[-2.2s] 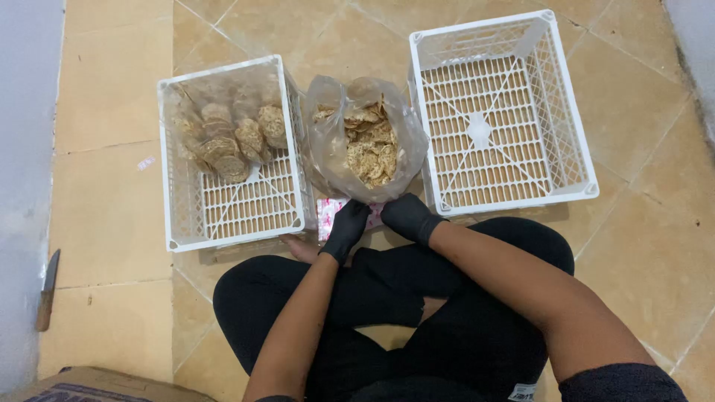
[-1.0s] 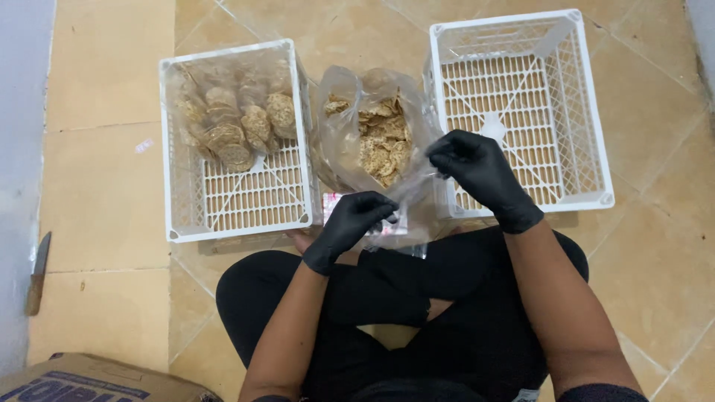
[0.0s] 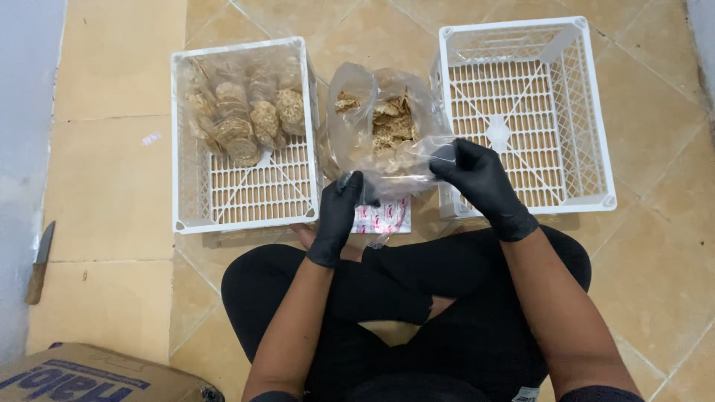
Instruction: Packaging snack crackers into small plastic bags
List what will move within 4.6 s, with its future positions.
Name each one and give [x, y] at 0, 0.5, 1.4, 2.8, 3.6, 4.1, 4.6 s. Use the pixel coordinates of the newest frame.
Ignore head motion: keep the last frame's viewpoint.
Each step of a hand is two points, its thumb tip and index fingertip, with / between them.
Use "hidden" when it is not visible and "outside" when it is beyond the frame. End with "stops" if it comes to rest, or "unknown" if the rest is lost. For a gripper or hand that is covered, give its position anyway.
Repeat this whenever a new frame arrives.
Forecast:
small clear plastic bag: [402, 171] [402, 169] [424, 159] [409, 175] [412, 169] [403, 166] [413, 167]
left hand: [358, 174]/[360, 191] [370, 174]/[376, 168] [421, 186]/[407, 163] [412, 177]/[394, 159] [399, 174]/[395, 166] [388, 172]/[379, 164] [397, 172]/[393, 163]
right hand: [422, 168]/[429, 159] [432, 162]/[433, 153] [454, 140]/[467, 148] [430, 168]/[425, 167] [427, 154]/[434, 145] [406, 184]/[417, 177] [430, 157]/[430, 149]

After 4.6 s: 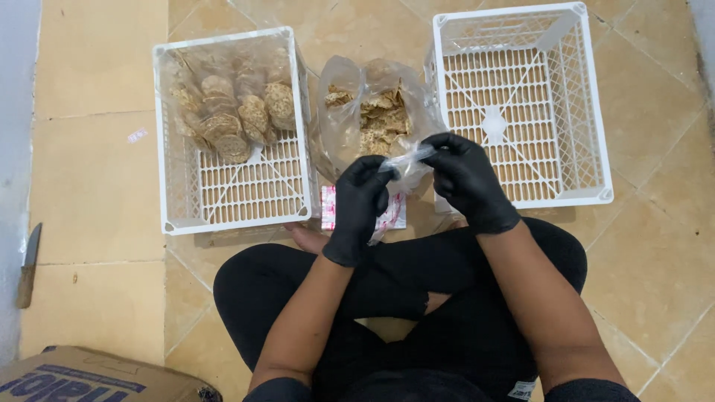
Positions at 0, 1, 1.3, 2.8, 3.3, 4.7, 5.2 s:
small clear plastic bag: [407, 165] [407, 173] [402, 177] [397, 180] [403, 185] [350, 165] [336, 157]
left hand: [390, 170]/[386, 161] [378, 163]/[374, 171] [389, 171]/[379, 173] [383, 174]/[368, 179] [369, 175]/[376, 194] [344, 165]/[345, 160] [327, 158]/[330, 152]
right hand: [424, 155]/[424, 146] [415, 157]/[426, 155] [409, 169]/[419, 168] [402, 188]/[410, 176] [427, 161]/[429, 172] [405, 121]/[402, 112] [368, 107]/[370, 94]

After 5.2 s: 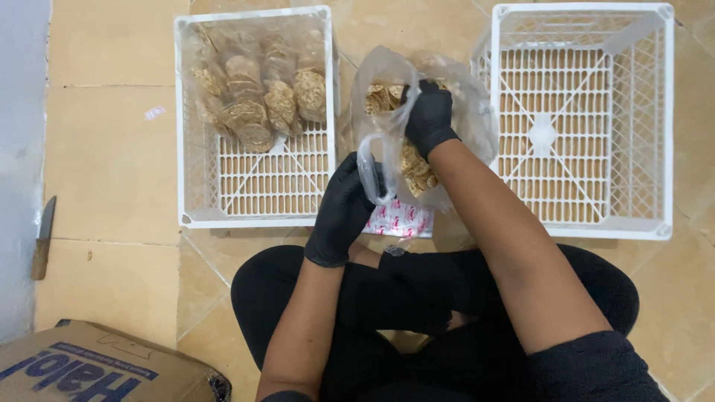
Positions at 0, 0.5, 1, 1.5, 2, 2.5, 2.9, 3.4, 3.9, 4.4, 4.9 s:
small clear plastic bag: [377, 169] [378, 167] [380, 170] [379, 168] [391, 168] [411, 180] [424, 180] [417, 189] [386, 167] [390, 163] [405, 172]
round golden cracker: hidden hidden hidden hidden [441, 150] [455, 177] [433, 187] [415, 189] [392, 169] [396, 163] [403, 177]
left hand: [367, 168]/[370, 162] [370, 166]/[371, 161] [368, 168]/[371, 164] [370, 168]/[371, 164] [378, 165]/[380, 161] [402, 175]/[402, 169] [421, 190]/[410, 179] [418, 192]/[412, 178] [389, 168]/[384, 153] [390, 164]/[383, 148] [404, 177]/[397, 161]
right hand: [406, 100]/[409, 87] [407, 113]/[412, 116] [422, 185]/[421, 176] [421, 150]/[424, 153] [460, 157]/[458, 145] [470, 175]/[481, 164] [447, 181]/[453, 182] [439, 193]/[441, 194] [432, 128]/[432, 115] [422, 123]/[428, 124] [478, 155]/[486, 145]

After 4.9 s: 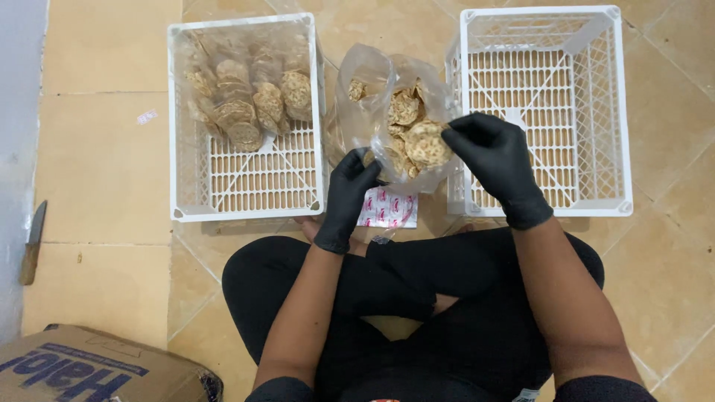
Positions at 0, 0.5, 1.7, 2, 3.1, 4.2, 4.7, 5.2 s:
small clear plastic bag: [382, 160] [389, 168] [387, 149] [362, 142] [330, 132] [378, 156] [384, 163] [388, 173]
round golden cracker: [428, 143] [407, 166] hidden hidden hidden hidden hidden hidden
round golden cracker: hidden hidden hidden hidden hidden [439, 136] [410, 158] [402, 168]
left hand: [381, 164]/[374, 149] [389, 173]/[384, 154] [381, 146]/[375, 126] [367, 148]/[360, 133] [329, 132]/[324, 117] [373, 159]/[368, 141] [380, 161]/[374, 146] [385, 172]/[383, 150]
right hand: [443, 134]/[449, 126] [423, 158]/[426, 152] [392, 162]/[384, 149] [380, 219]/[360, 203] [367, 138]/[369, 117] [441, 140]/[456, 136] [417, 158]/[415, 151] [411, 178]/[411, 167]

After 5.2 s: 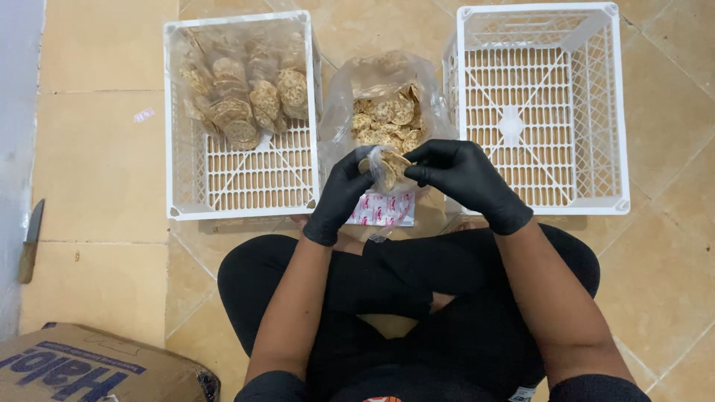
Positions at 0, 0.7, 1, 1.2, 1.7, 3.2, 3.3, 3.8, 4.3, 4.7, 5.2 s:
small clear plastic bag: [383, 169] [389, 177] [386, 171] [394, 170] [384, 152] [368, 141] [370, 143] [388, 154] [392, 156] [381, 154] [380, 149]
round golden cracker: hidden hidden hidden hidden hidden [420, 126] [429, 125] [420, 147] [406, 148] [395, 153] [389, 147]
left hand: [381, 168]/[379, 146] [393, 176]/[393, 157] [383, 162]/[383, 144] [388, 166]/[387, 147] [374, 149]/[367, 133] [358, 144]/[352, 129] [359, 146]/[354, 129] [377, 156]/[372, 133] [384, 158]/[377, 136] [377, 156]/[369, 133] [366, 151]/[361, 130]
right hand: [405, 174]/[405, 163] [403, 182]/[409, 168] [400, 172]/[406, 159] [403, 161]/[410, 149] [409, 140]/[426, 124] [429, 123]/[432, 109] [443, 120]/[448, 110] [420, 143]/[423, 133] [408, 146]/[414, 129] [404, 152]/[410, 145] [407, 150]/[407, 125]

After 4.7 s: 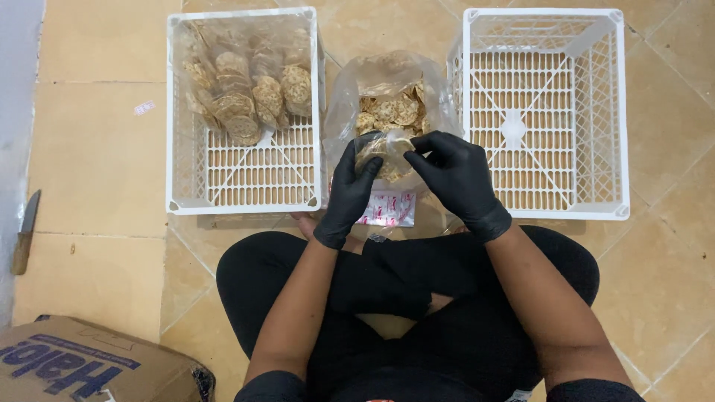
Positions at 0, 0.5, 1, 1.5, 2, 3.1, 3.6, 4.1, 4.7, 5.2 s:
small clear plastic bag: [384, 154] [384, 149] [380, 165] [396, 176] [399, 167] [391, 160] [366, 134] [349, 126] [366, 133] [376, 153]
round golden cracker: hidden hidden hidden hidden hidden hidden hidden hidden [393, 130] [418, 144]
left hand: [381, 156]/[373, 133] [370, 151]/[366, 129] [379, 157]/[377, 139] [390, 172]/[393, 158] [391, 167]/[387, 152] [382, 158]/[371, 129] [351, 135]/[343, 123] [332, 127]/[330, 120] [348, 134]/[341, 122] [358, 149]/[356, 132]
right hand: [408, 152]/[414, 146] [411, 151]/[412, 125] [398, 156]/[401, 139] [418, 163]/[424, 152] [415, 166]/[425, 160] [411, 159]/[409, 139] [429, 122]/[424, 112] [388, 153]/[394, 141] [406, 125]/[405, 117] [431, 146]/[443, 133]

